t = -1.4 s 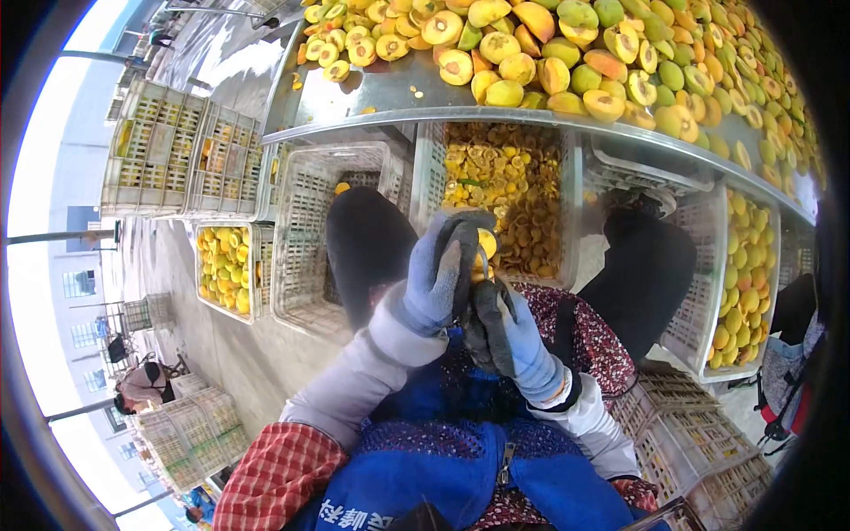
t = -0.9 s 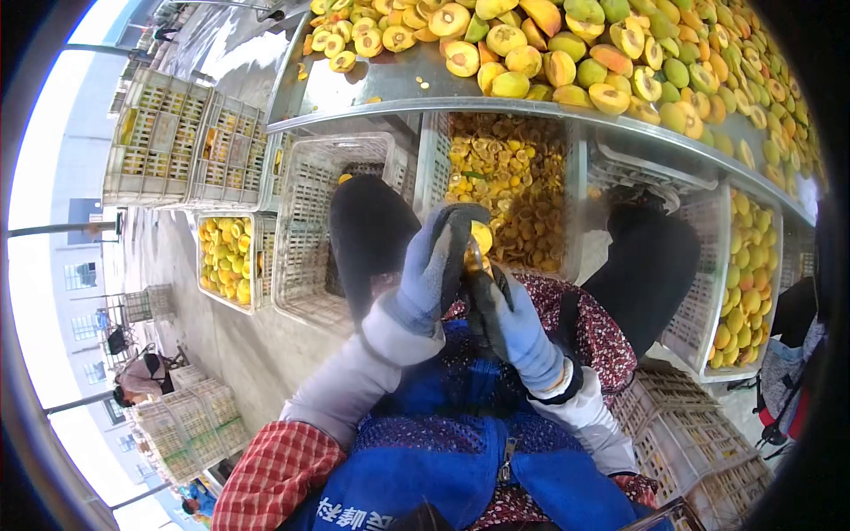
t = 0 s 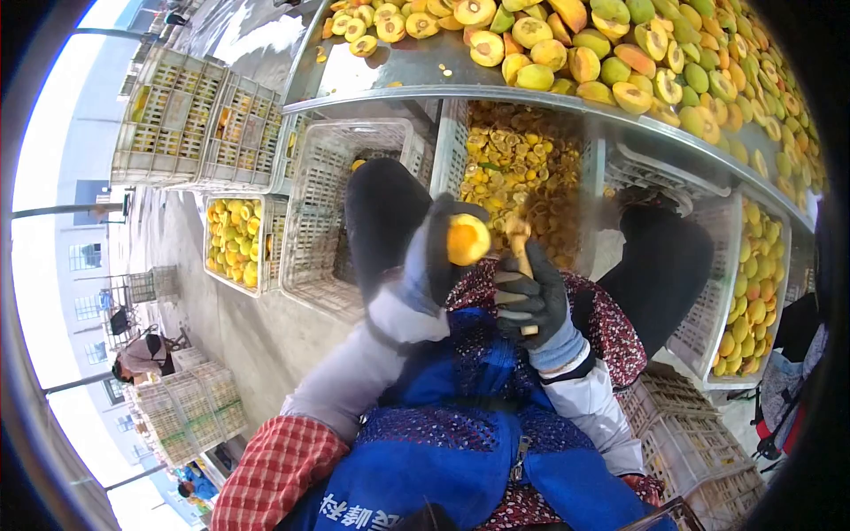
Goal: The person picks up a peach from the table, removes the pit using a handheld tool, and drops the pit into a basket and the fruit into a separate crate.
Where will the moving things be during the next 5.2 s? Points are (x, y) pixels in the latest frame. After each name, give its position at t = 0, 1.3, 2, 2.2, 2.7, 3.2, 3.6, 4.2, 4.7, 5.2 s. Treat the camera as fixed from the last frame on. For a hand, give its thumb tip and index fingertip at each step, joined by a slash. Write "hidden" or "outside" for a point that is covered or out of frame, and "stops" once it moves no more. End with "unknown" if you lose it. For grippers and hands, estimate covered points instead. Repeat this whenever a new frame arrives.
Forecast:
wooden-handled pitting tool: (523, 269) (559, 225) (578, 211) (546, 207) (528, 241) (522, 251) (530, 242) (518, 309) (517, 294) (537, 286)
yellow-green peach half: (534, 77) (534, 77) (528, 101) (543, 166) (527, 198) (491, 217) (482, 228) (521, 254) (522, 253) (306, 193)
left hand: (450, 209)/(472, 212) (506, 172)/(495, 136) (527, 94)/(517, 84) (526, 146)/(527, 149) (500, 191)/(505, 168) (500, 200)/(502, 190) (507, 224)/(508, 219) (532, 253)/(547, 228) (512, 222)/(532, 227) (316, 194)/(301, 181)
right hand: (535, 246)/(512, 264) (564, 214)/(544, 227) (582, 201)/(559, 209) (553, 227)/(558, 201) (519, 266)/(533, 234) (512, 269)/(530, 241) (509, 273)/(528, 245) (535, 290)/(501, 319) (532, 281)/(511, 317) (551, 260)/(522, 284)

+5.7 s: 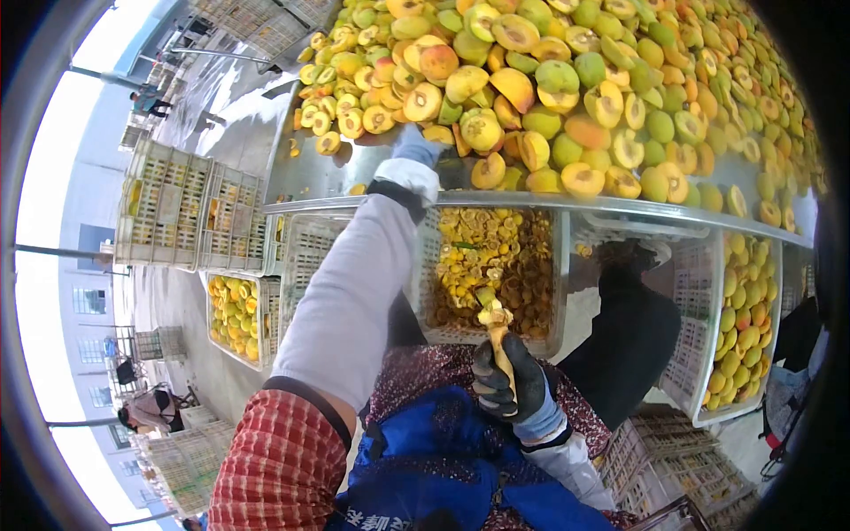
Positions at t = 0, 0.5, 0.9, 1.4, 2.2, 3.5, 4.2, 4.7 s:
wooden-handled pitting tool: (502, 354) (497, 326) (469, 350) (449, 367) (485, 349) (457, 379) (471, 376) (471, 378)
yellow-green peach half: (437, 135) (444, 302) (417, 335) (423, 348) (437, 351) (427, 356) (455, 347) (454, 350)
left hand: (445, 145)/(418, 125) (444, 301)/(445, 278) (404, 312)/(419, 310) (413, 327)/(429, 315) (439, 351)/(435, 316) (431, 342)/(445, 330) (461, 338)/(459, 328) (460, 340)/(460, 329)
right hand: (511, 335)/(486, 353) (499, 310)/(483, 327) (462, 357)/(453, 358) (445, 384)/(457, 356) (459, 371)/(473, 341) (446, 396)/(458, 363) (459, 387)/(458, 366) (465, 379)/(458, 380)

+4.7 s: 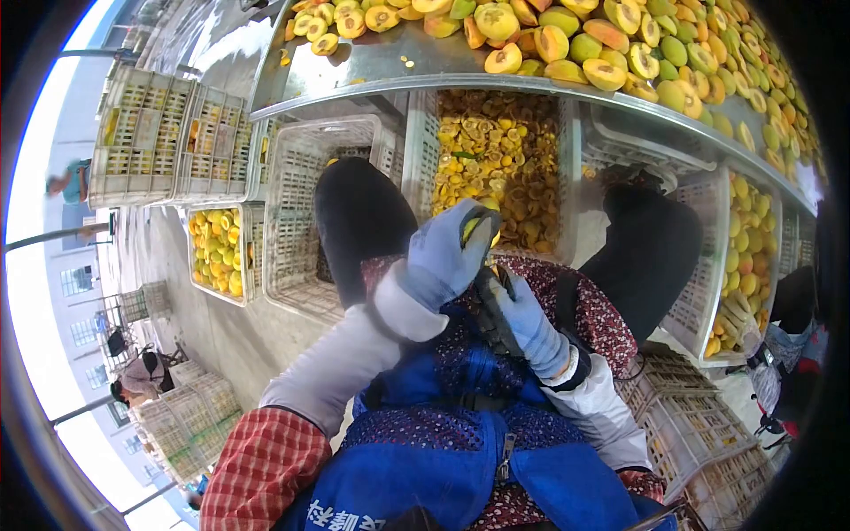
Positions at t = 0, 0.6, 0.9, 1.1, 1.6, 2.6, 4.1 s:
wooden-handled pitting tool: (494, 272) (484, 277) (489, 268) (492, 294) (520, 269) (530, 231) (478, 234)
yellow-green peach half: (479, 230) (477, 240) (481, 236) (487, 236) (447, 223) hidden hidden
left hand: (485, 221)/(483, 211) (480, 227)/(474, 222) (486, 225)/(493, 214) (495, 225)/(500, 210) (430, 190)/(457, 195) outside (439, 186)/(461, 171)
right hand: (488, 273)/(478, 277) (475, 293)/(478, 274) (493, 271)/(480, 287) (500, 271)/(482, 298) (527, 250)/(501, 280) (539, 206)/(516, 219) (473, 263)/(488, 228)

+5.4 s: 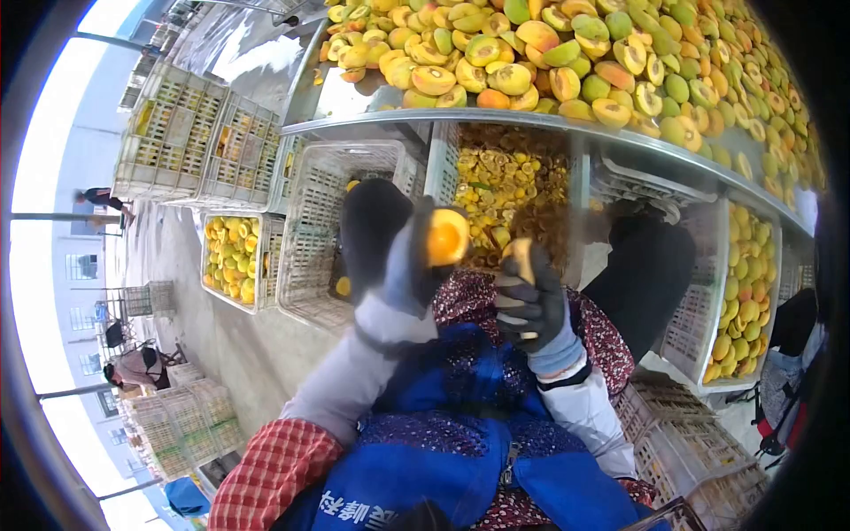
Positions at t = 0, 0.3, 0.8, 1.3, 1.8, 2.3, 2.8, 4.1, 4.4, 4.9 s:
wooden-handled pitting tool: (526, 276) (516, 277) (539, 244) (530, 208) (505, 247) (502, 272) (505, 278) (507, 283) (509, 277) (537, 248)
yellow-orange peach half: (446, 236) (315, 227) hidden hidden hidden hidden hidden hidden hidden hidden
large orange peach half: (432, 80) (432, 80) (443, 72) (500, 177) (482, 221) (488, 230) (496, 235) (345, 232) hidden hidden
left hand: (430, 205)/(458, 215) (319, 205)/(310, 200) (449, 78)/(424, 59) (475, 166)/(487, 154) (473, 202)/(475, 192) (490, 223)/(484, 203) (505, 228)/(496, 216) (331, 220)/(333, 208) (344, 188)/(331, 178) (437, 98)/(403, 75)
right hand: (539, 255)/(509, 269) (528, 249)/(504, 274) (551, 222)/(528, 241) (519, 208)/(516, 207) (496, 263)/(511, 246) (492, 296)/(506, 258) (497, 290)/(494, 271) (517, 262)/(489, 283) (521, 254)/(495, 277) (545, 226)/(523, 246)

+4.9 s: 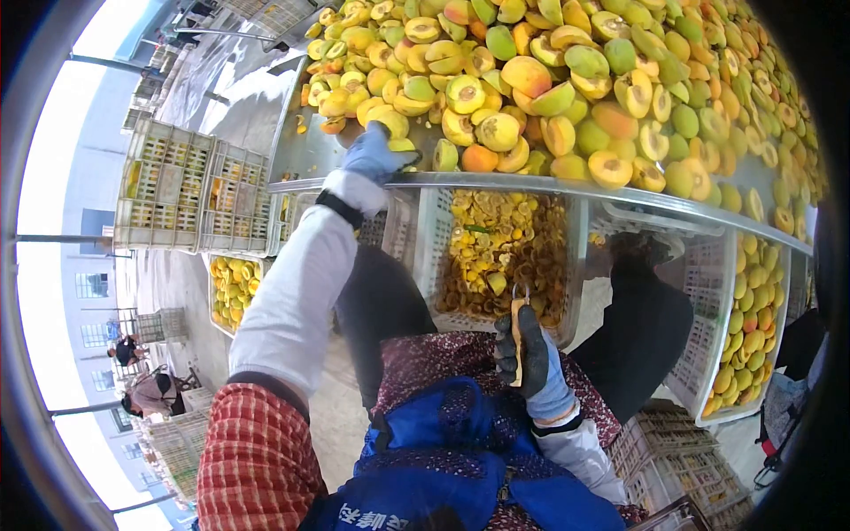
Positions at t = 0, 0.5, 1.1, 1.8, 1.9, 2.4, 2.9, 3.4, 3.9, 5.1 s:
wooden-handled pitting tool: (518, 332) (483, 322) (476, 365) (474, 397) (470, 393) (468, 397) (477, 400) (505, 376) (527, 338) (485, 351)
greenish peach half: (401, 150) (467, 301) (452, 339) (464, 354) (464, 356) (467, 354) (475, 360) (292, 291) hidden hidden
green-skinned peach half: (445, 155) (445, 155) (445, 155) (445, 155) (445, 155) (445, 155) (445, 155) (445, 155) (444, 148) (472, 329)
left hand: (417, 158)/(381, 130) (445, 284)/(474, 259) (459, 335)/(471, 319) (473, 357)/(485, 334) (471, 357)/(482, 334) (476, 356)/(487, 342) (474, 350)/(489, 337) (305, 285)/(287, 274) (449, 164)/(444, 145) (443, 317)/(465, 303)
right hand: (528, 309)/(505, 329) (484, 348)/(494, 321) (466, 388)/(488, 346) (481, 388)/(468, 408) (483, 382)/(465, 405) (482, 386)/(463, 408) (491, 386)/(471, 419) (520, 348)/(494, 371) (540, 316)/(513, 334) (481, 371)/(491, 354)

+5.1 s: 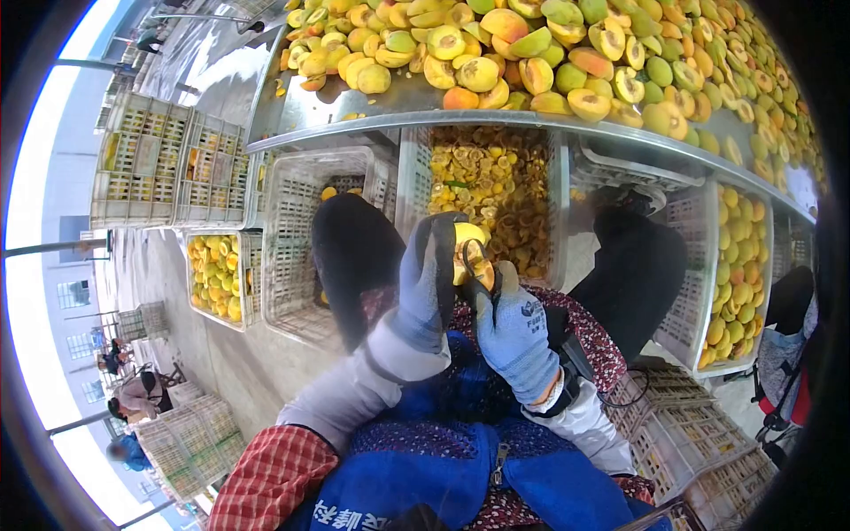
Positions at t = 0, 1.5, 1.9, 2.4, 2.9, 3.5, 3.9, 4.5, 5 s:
wooden-handled pitting tool: (482, 271) (482, 303) (483, 311) (483, 321) (492, 322) (497, 286) (517, 260) (473, 246) (474, 281)
green-skinned peach half: (466, 250) (476, 272) (484, 275) (488, 283) (466, 275) hidden hidden hidden hidden
yellow peach half: (373, 78) (373, 78) (373, 78) (373, 78) (373, 78) (373, 78) (385, 78) (458, 224) (451, 246)
left hand: (437, 231)/(458, 221) (484, 257)/(486, 257) (494, 266)/(496, 257) (494, 262)/(504, 254) (451, 241)/(470, 238) (322, 156)/(308, 152) (395, 84)/(378, 69) (433, 195)/(463, 194) (462, 242)/(464, 214)
right hand: (480, 294)/(490, 274) (469, 329)/(476, 297) (478, 327)/(471, 312) (498, 306)/(476, 335) (507, 296)/(479, 324) (508, 259)/(487, 283) (526, 236)/(504, 257) (473, 271)/(486, 232) (461, 305)/(475, 272)

